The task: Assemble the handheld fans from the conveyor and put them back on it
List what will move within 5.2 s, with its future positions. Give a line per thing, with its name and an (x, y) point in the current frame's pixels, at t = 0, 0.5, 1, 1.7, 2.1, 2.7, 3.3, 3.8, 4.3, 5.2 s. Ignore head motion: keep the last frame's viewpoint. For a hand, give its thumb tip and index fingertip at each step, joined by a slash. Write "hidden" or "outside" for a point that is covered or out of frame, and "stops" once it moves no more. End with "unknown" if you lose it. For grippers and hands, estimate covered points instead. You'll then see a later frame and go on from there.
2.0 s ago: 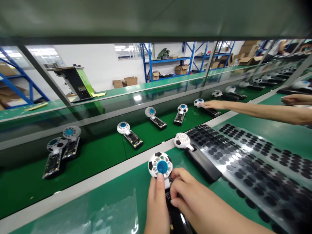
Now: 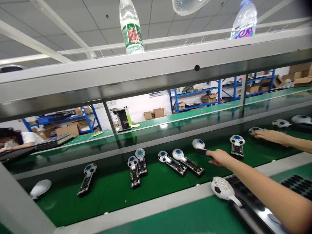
white-headed handheld fan: (204, 149) (190, 229) outside (175, 229) (173, 224) (172, 223) (170, 213) (190, 158) stops
soccer-pattern handheld fan: (134, 172) (134, 172) (134, 172) (134, 172) (134, 172) (134, 172) (134, 172) (176, 158) (189, 206) (170, 223)
white-headed handheld fan: (141, 161) (141, 161) (141, 161) (141, 161) (141, 161) (141, 161) (141, 161) (181, 149) (196, 189) (193, 204)
right hand: (204, 152)/(205, 154) outside/(202, 225) outside outside outside outside (180, 231)/(177, 226) (180, 156)/(182, 153) (217, 229)/(205, 198) outside

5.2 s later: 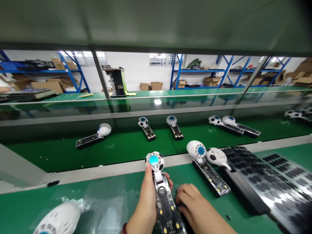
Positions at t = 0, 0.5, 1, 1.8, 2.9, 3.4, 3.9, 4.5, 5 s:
soccer-pattern handheld fan: (176, 180) (163, 191) (162, 185) (161, 183) (201, 123) stops
soccer-pattern handheld fan: (146, 128) (146, 128) (146, 128) (146, 128) hidden (149, 179) (150, 177) (152, 179) (151, 181)
right hand: (185, 206)/(176, 207) (184, 201)/(185, 207) (170, 192)/(171, 197) (173, 194)/(168, 191) unknown

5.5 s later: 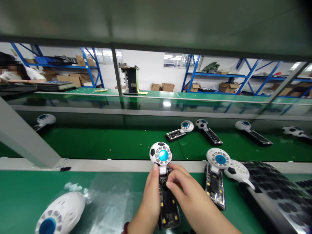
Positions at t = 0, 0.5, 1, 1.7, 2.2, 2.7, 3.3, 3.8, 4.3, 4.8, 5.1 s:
soccer-pattern handheld fan: (165, 184) (163, 183) (165, 164) (190, 129) stops
white-headed handheld fan: (180, 131) (180, 131) (180, 131) (188, 132) (169, 189) (174, 195) (175, 196) (177, 196) (176, 195) stops
left hand: (157, 164)/(168, 166) (154, 164)/(168, 168) (150, 161)/(154, 155) (165, 166)/(173, 169) (158, 163)/(180, 182) (163, 168)/(182, 189) (164, 169)/(182, 190) (168, 170)/(181, 178) (169, 171)/(180, 175) (170, 171)/(178, 177) (165, 171)/(178, 177)
right hand: (171, 183)/(170, 188) (167, 183)/(165, 174) (165, 160)/(166, 157) (186, 148)/(178, 146) unknown

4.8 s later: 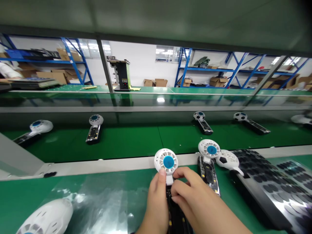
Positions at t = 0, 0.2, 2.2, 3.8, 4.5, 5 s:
white-headed handheld fan: (171, 189) (170, 188) (286, 125) stops
white-headed handheld fan: (95, 129) (95, 129) (194, 172) (215, 179) (219, 182) (192, 107)
left hand: (164, 167)/(173, 171) (159, 167)/(172, 172) (163, 165)/(166, 165) unknown
right hand: (182, 194)/(175, 202) (179, 195)/(174, 185) (201, 176)/(205, 185) (188, 186)/(188, 191) (180, 197)/(172, 164) (179, 132)/(176, 129)

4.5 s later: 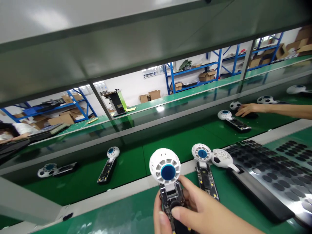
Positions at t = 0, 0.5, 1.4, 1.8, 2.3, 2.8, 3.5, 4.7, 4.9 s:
white-headed handheld fan: (205, 171) (205, 171) (195, 168) (182, 199) (182, 201) (183, 198) stops
white-headed handheld fan: (170, 192) (160, 130) (168, 130) stops
right hand: (175, 211)/(166, 180) (169, 146)/(167, 143) outside (198, 196)/(200, 204) (190, 200)/(187, 210) (192, 202)/(188, 210) (193, 203)/(191, 212) (195, 204)/(192, 206) (195, 204)/(193, 210)

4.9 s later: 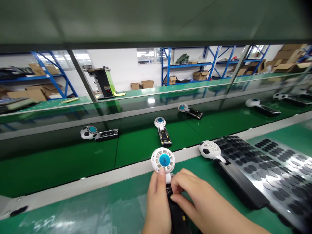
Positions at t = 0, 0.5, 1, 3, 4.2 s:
white-headed handheld fan: (170, 189) (167, 188) (170, 189) (158, 127) (158, 127)
white-headed handheld fan: (163, 132) (163, 132) (163, 132) (148, 193) (147, 187)
left hand: (161, 167)/(170, 172) (161, 166)/(169, 168) (160, 170)/(168, 171) (134, 160)/(157, 172) (139, 159)/(152, 165)
right hand: (180, 194)/(178, 201) (174, 190)/(167, 178) (172, 199)/(167, 180) unknown

